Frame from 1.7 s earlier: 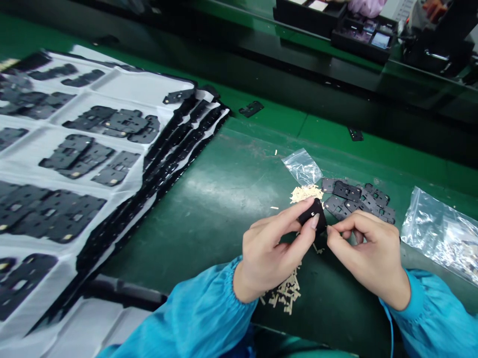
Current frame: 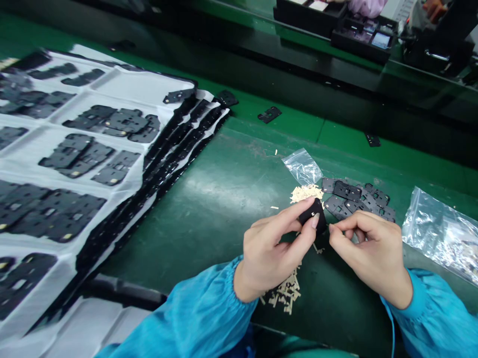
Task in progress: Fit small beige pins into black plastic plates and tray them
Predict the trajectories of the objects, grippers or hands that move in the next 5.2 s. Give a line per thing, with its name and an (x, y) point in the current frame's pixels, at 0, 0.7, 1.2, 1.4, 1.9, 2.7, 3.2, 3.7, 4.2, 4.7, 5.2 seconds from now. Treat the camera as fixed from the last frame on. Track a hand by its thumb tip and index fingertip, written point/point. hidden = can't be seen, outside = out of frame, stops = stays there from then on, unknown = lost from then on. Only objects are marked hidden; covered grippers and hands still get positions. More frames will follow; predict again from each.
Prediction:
black plastic plate: (317, 221) (317, 221) (314, 218) (313, 217) (314, 220) (309, 214) (309, 216) (311, 215) (312, 218) (316, 217) (312, 216)
right hand: (337, 226)/(338, 240) (334, 228)/(335, 241) (334, 232)/(328, 235) (335, 235)/(329, 236) (336, 228)/(334, 239) (333, 234)/(332, 239) (333, 234)/(332, 240) (327, 228)/(335, 236) (335, 222)/(332, 229) (327, 229)/(329, 239) (325, 241)/(324, 234)

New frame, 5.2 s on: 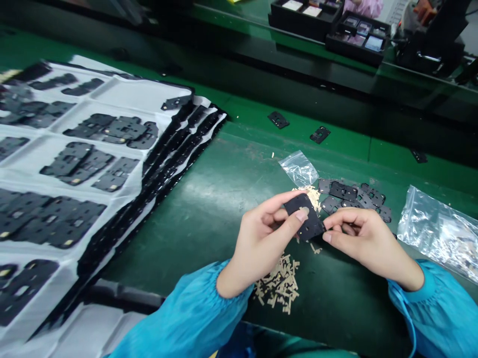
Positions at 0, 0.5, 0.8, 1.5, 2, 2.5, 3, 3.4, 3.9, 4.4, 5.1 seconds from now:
black plastic plate: (305, 217) (313, 224) (319, 225) (346, 213) (377, 195) (403, 179) (426, 166) stops
black plastic plate: (320, 134) (320, 134) (320, 134) (320, 134) (320, 134) (344, 162) (338, 248) (335, 253) stops
left hand: (305, 212)/(309, 194) (311, 217)/(313, 197) (317, 219)/(318, 204) (317, 208)/(309, 191) (286, 214)/(284, 201) (281, 257)/(289, 246) (299, 264)/(298, 266) (304, 243)/(300, 250) (299, 249)/(296, 259) (302, 257)/(316, 250) (306, 254)/(315, 257)
right hand: (320, 241)/(320, 234) (320, 237)/(324, 245) (322, 226)/(327, 245) (313, 225)/(332, 242) (349, 150)/(356, 148) (352, 159)/(355, 156) (341, 240)/(336, 242) (311, 258)/(306, 256) (304, 259)/(303, 267) (314, 253)/(313, 261) (322, 253)/(317, 262)

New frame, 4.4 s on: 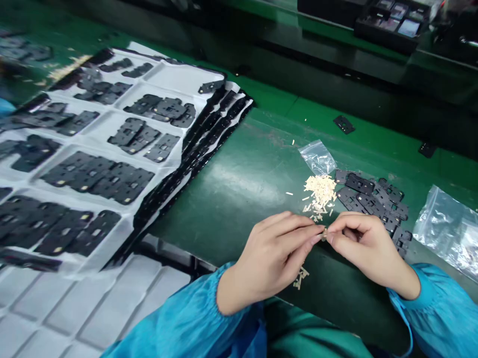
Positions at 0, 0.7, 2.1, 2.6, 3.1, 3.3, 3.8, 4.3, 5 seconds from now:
black plastic plate: (346, 242) (346, 242) (346, 242) (346, 242) (346, 242) (346, 242) (346, 242) (345, 223) (343, 193)
small beige pin: (324, 237) (326, 236) (328, 217) (327, 223) (328, 220) (330, 220) (364, 199) (358, 198) (351, 197)
left hand: (316, 239)/(330, 233) (319, 236)/(327, 241) (322, 221)/(329, 228) (324, 226)/(328, 235) (324, 222)/(337, 197) (326, 223)/(343, 201) (349, 234)/(349, 220) (353, 227)/(352, 198) (340, 202)/(344, 205)
right hand: (327, 237)/(326, 244) (334, 238)/(329, 245) (338, 222)/(336, 221) (343, 213)/(346, 224) (335, 232)/(332, 231) (337, 231)/(335, 230) (369, 200)/(369, 205) (363, 208)/(365, 176) (345, 209)/(349, 187)

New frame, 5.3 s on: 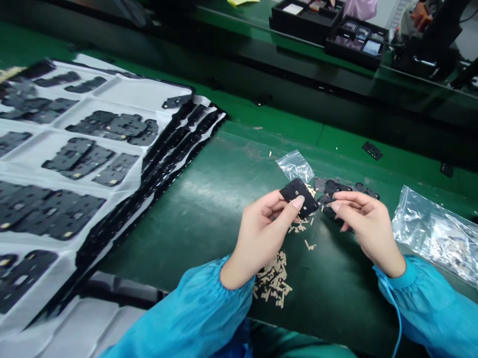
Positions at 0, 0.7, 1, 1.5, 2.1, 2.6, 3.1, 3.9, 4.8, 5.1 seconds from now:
black plastic plate: (300, 198) (308, 208) (309, 207) (309, 208) (309, 210) (310, 211) (309, 213) (305, 212) (311, 215) (318, 219)
small beige pin: (326, 205) (326, 219) (326, 221) (325, 225) (325, 223) (324, 223) (324, 224) hidden hidden hidden
left hand: (304, 201)/(309, 202) (311, 211)/(313, 216) (312, 212)/(315, 217) (313, 213)/(314, 224) (312, 214)/(314, 222) (312, 214)/(312, 224) (314, 215)/(312, 224) (310, 213)/(312, 213) (313, 214)/(314, 207) (319, 218)/(318, 223)
right hand: (330, 206)/(332, 198) (330, 222)/(330, 227) (330, 224)/(330, 229) (326, 226)/(325, 227) (324, 223)/(329, 228) (325, 224)/(329, 230) (324, 225)/(330, 230) (313, 237)/(319, 233) (315, 237)/(323, 242) (321, 240)/(326, 246)

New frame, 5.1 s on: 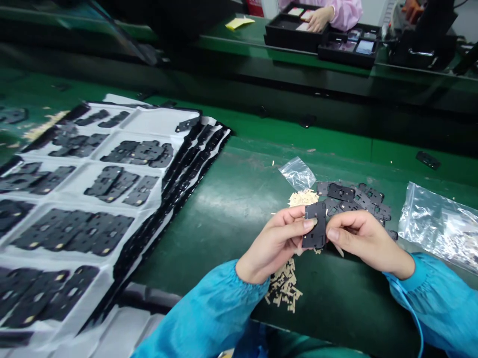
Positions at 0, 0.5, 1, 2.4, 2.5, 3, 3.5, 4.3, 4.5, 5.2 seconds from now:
black plastic plate: (314, 225) (320, 226) (325, 218) (363, 147) stops
small beige pin: hidden hidden hidden (282, 255) (281, 254) (294, 251) (302, 237) (309, 236) stops
left hand: (320, 222)/(321, 227) (328, 222)/(330, 222) (327, 216)/(326, 219) (281, 251)/(280, 261) (279, 250)/(279, 262) (289, 249)/(292, 256) (295, 236)/(300, 244) (303, 240)/(312, 237) (302, 241)/(312, 241) (306, 240)/(313, 243)
right hand: (321, 244)/(329, 249) (322, 248)/(326, 242) (326, 239)/(331, 239) (294, 261)/(292, 255) (291, 261)/(289, 256) (298, 256)/(297, 264) (304, 243)/(304, 247) (314, 239)/(310, 246) (318, 241)/(313, 248) (321, 240)/(315, 249)

